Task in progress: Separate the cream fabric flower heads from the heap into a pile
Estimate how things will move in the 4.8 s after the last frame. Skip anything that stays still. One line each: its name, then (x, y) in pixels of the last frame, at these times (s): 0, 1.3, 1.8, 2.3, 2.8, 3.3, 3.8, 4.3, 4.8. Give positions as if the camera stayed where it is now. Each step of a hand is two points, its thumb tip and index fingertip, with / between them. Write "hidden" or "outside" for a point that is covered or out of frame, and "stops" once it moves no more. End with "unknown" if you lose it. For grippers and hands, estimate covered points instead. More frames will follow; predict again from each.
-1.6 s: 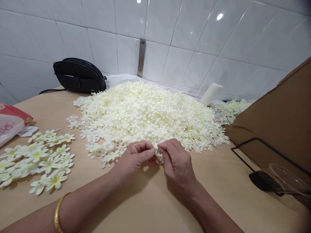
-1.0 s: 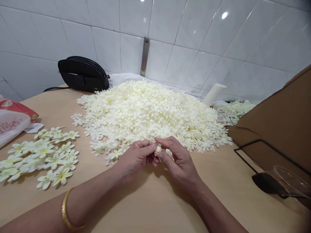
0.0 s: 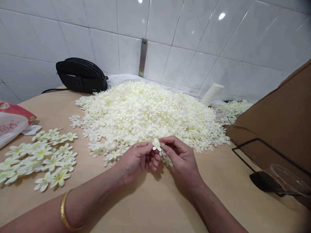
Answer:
right hand: (164, 147)/(160, 143) (160, 150)/(160, 143) (162, 153)/(156, 148) (160, 149)/(156, 141) (161, 149)/(159, 148) (160, 149)/(156, 149) (163, 151)/(156, 152) (161, 148)/(156, 155) (161, 150)/(157, 148)

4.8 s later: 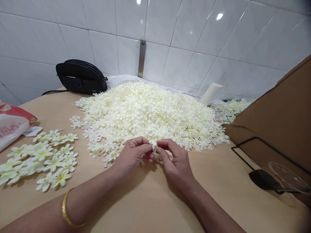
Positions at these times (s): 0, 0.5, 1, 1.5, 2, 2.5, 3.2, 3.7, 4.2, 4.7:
cream fabric flower head: (154, 146) (154, 145) (161, 160) (153, 145) (146, 130) (154, 134) (167, 160) (155, 142) (142, 129) (150, 136)
left hand: (153, 148)/(151, 150) (154, 148)/(150, 150) (159, 163)/(159, 163) (153, 142)/(150, 145) (147, 132)/(143, 131) (154, 136)/(153, 137) (165, 160)/(163, 158) (155, 142)/(150, 143) (142, 129)/(139, 130) (151, 132)/(149, 137)
right hand: (160, 149)/(156, 147) (161, 145)/(156, 146) (173, 135)/(171, 135) (162, 123)/(162, 124) (167, 126)/(165, 127) (159, 133)/(158, 135) (170, 127)/(167, 128) (168, 127)/(165, 130) (163, 130)/(159, 129) (156, 138)/(148, 137)

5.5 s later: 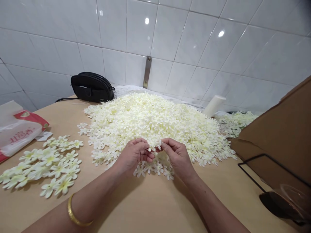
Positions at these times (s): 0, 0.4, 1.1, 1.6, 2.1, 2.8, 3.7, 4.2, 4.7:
left hand: (151, 146)/(147, 146) (148, 143)/(145, 144) (152, 146)/(148, 148) (152, 146)/(148, 149) (153, 145)/(150, 149) (155, 147)/(152, 148) (156, 146)/(154, 148) (155, 145)/(153, 150) (154, 148)/(151, 149)
right hand: (162, 143)/(159, 148) (173, 138)/(168, 140) (160, 146)/(156, 147) (169, 138)/(167, 141) (159, 149)/(154, 145) (160, 147)/(155, 151) (161, 146)/(157, 151) stops

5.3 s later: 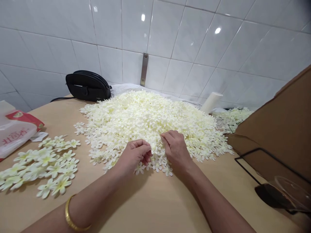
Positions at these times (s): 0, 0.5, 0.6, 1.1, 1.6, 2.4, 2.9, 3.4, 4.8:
cream fabric flower head: (153, 150) (151, 146) (152, 145) (151, 144) (154, 146) (153, 146) (153, 145) (154, 144) (163, 181)
left hand: (153, 148)/(150, 151) (152, 143)/(150, 148) (154, 143)/(151, 148) (151, 142)/(149, 144) (156, 148)/(151, 147) (153, 146)/(150, 146) (152, 140)/(150, 147) (154, 143)/(150, 147) (155, 142)/(154, 153)
right hand: (165, 137)/(161, 139) (156, 146)/(150, 147) (158, 145)/(151, 148) (157, 146)/(152, 147) (159, 147)/(154, 150) (157, 145)/(153, 149) (158, 145)/(156, 150) (158, 142)/(159, 149) (161, 144)/(158, 149)

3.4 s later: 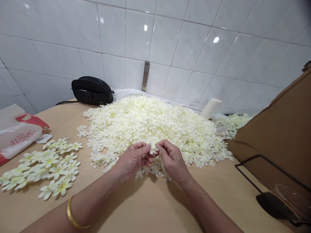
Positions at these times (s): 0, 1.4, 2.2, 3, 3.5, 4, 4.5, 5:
cream fabric flower head: (154, 148) (161, 185) stops
cream fabric flower head: hidden (156, 151) (161, 148) (154, 148) (158, 149) (199, 128) (169, 143) (153, 149)
left hand: (153, 147)/(149, 151) (154, 147)/(153, 157) (162, 146)/(157, 156) (157, 147)/(152, 154) (153, 145)/(151, 151) (152, 141)/(150, 145) (155, 145)/(153, 145) (155, 148)/(151, 152)
right hand: (158, 146)/(158, 153) (160, 149)/(157, 153) (161, 144)/(162, 146) (156, 146)/(157, 151) (157, 146)/(159, 155) (199, 127)/(201, 133) (171, 138)/(172, 143) (155, 147)/(157, 152)

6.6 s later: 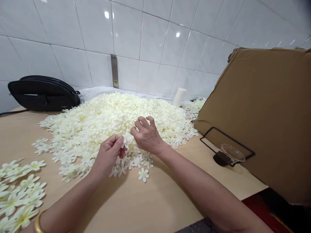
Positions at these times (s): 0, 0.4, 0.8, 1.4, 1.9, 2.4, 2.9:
cream fabric flower head: (126, 140) (128, 142) (125, 143) (134, 142) (130, 146) (134, 145) (123, 138)
left hand: (126, 137)/(122, 147) (128, 139)/(124, 148) (128, 139)/(124, 147) (132, 145)/(130, 151) (129, 144)/(125, 152) (133, 144)/(127, 152) (122, 132)/(119, 141)
right hand: (136, 133)/(134, 137) (173, 120)/(168, 122) (177, 127)/(171, 129) (131, 131)/(129, 137) (132, 143)/(133, 143) (137, 144)/(138, 144) (142, 138)/(140, 133)

